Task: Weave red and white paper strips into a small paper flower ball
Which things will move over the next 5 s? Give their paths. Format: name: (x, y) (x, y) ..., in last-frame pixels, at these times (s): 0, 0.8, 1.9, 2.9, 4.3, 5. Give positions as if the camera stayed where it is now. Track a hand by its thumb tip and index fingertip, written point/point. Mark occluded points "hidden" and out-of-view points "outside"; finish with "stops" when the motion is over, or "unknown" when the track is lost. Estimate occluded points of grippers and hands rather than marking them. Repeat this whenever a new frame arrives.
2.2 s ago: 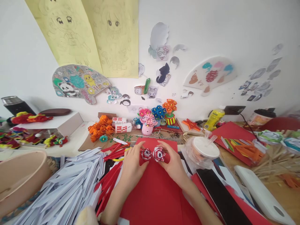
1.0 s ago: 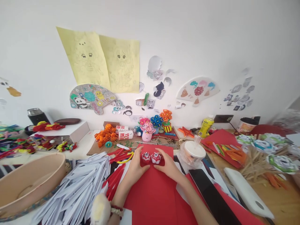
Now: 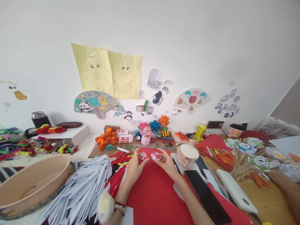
red and white paper flower ball: (143, 156) (144, 158) (144, 154) (144, 157) (154, 157) (159, 144)
red and white paper flower ball: (156, 156) (156, 157) (155, 157) (155, 157) (160, 161) (162, 145)
left hand: (146, 158)/(141, 149) (142, 165)/(142, 149) (144, 159)/(142, 148) (142, 163)/(142, 151) (145, 168)/(148, 153) (147, 163)/(146, 160)
right hand: (155, 160)/(157, 149) (156, 162)/(159, 147) (156, 161)/(157, 150) (156, 164)/(155, 150) (154, 161)/(154, 153) (160, 142)/(162, 139)

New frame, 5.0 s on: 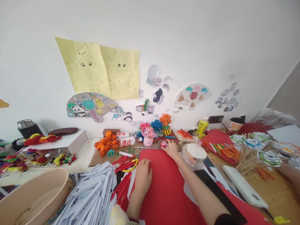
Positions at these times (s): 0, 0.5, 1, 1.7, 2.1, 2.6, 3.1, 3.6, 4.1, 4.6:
folded red paper strip: hidden hidden hidden hidden hidden (126, 159) (156, 160) (163, 168) (162, 171) (160, 174)
left hand: (153, 166)/(152, 163) (155, 171)/(152, 165) (141, 168)/(138, 163) (126, 160)/(123, 156) (125, 161)/(122, 157) (126, 160)/(123, 156) (153, 161)/(150, 162) (123, 166)/(124, 165) (112, 170)/(108, 175) (110, 167)/(105, 175)
right hand: (164, 142)/(165, 138) (160, 165)/(160, 159) unknown

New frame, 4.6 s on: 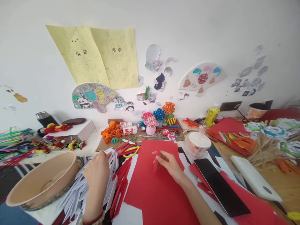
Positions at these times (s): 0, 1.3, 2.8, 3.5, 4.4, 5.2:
folded red paper strip: (156, 161) (151, 171) hidden hidden hidden hidden
folded white paper strip: (110, 156) (149, 171) (156, 162) (155, 163) (154, 164) (154, 160)
folded red paper strip: hidden hidden hidden hidden (125, 160) (151, 162)
left hand: (109, 153)/(106, 159) (150, 155)/(150, 160) (149, 163)/(150, 167) (124, 163)/(126, 165) (122, 159)/(122, 164) (150, 160)/(150, 165)
right hand: (157, 155)/(152, 154) (148, 170)/(146, 174) (154, 159)/(154, 164) (153, 160)/(153, 166) (153, 160)/(151, 164) (152, 159)/(153, 165)

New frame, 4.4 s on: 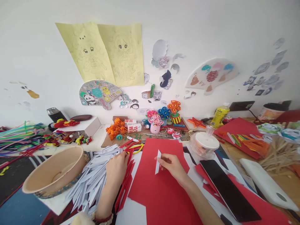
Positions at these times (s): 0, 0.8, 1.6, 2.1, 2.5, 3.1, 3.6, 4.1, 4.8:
folded red paper strip: (129, 156) (155, 160) (158, 158) (155, 158) (156, 161) stops
folded white paper strip: hidden hidden hidden hidden hidden hidden hidden (119, 151) (146, 156)
left hand: (126, 155)/(126, 160) (154, 158)/(154, 163) (157, 159)/(157, 160) (155, 159)/(155, 157) (157, 159)/(155, 160) (159, 160)/(157, 162) (117, 156)/(117, 158) (117, 153)/(115, 157) (147, 155)/(145, 151)
right hand: (157, 157)/(155, 161) (156, 157)/(157, 163) (157, 157)/(158, 165) (157, 159)/(157, 168) stops

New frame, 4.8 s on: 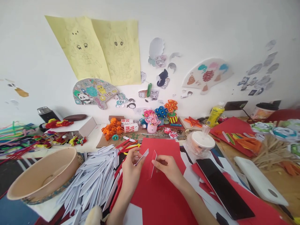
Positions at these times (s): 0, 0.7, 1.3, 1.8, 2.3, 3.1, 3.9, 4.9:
folded white paper strip: (142, 157) (153, 163) (153, 166) (154, 162) (154, 164) (153, 166) (149, 169) (155, 179)
left hand: (143, 156)/(142, 152) (153, 160)/(155, 157) (154, 161)/(155, 160) (152, 162)/(154, 155) (150, 163)/(157, 158) (152, 162)/(154, 161) (150, 159)/(150, 164) (157, 165)/(157, 175)
right hand: (151, 160)/(156, 169) (154, 158)/(155, 165) (151, 162)/(155, 169) (154, 161)/(153, 165) (152, 163)/(152, 165) (152, 162)/(155, 171) (148, 180)/(154, 184) (156, 169)/(153, 184)

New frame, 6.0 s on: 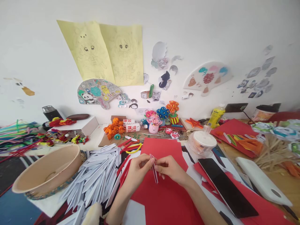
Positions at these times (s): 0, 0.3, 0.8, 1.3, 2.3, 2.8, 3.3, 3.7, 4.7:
folded white paper strip: (154, 169) (155, 176) (157, 180) (156, 183) (158, 171) (157, 173) (155, 180) stops
folded red paper strip: hidden hidden hidden hidden hidden (130, 165) (139, 159) (158, 174) (159, 176)
left hand: (156, 159)/(156, 168) (157, 162)/(156, 169) (156, 160)/(154, 167) (157, 161)/(154, 169) (153, 169)/(154, 171) (128, 158)/(130, 160) (141, 157)/(142, 160) (159, 165)/(159, 171) (127, 154)/(127, 155)
right hand: (154, 168)/(155, 175) (155, 169)/(155, 177) (152, 174)/(159, 179) (151, 183)/(158, 183) (159, 166)/(161, 165) (161, 168)/(159, 166) (159, 164)/(157, 161) (159, 169)/(160, 167) (158, 173)/(160, 172)

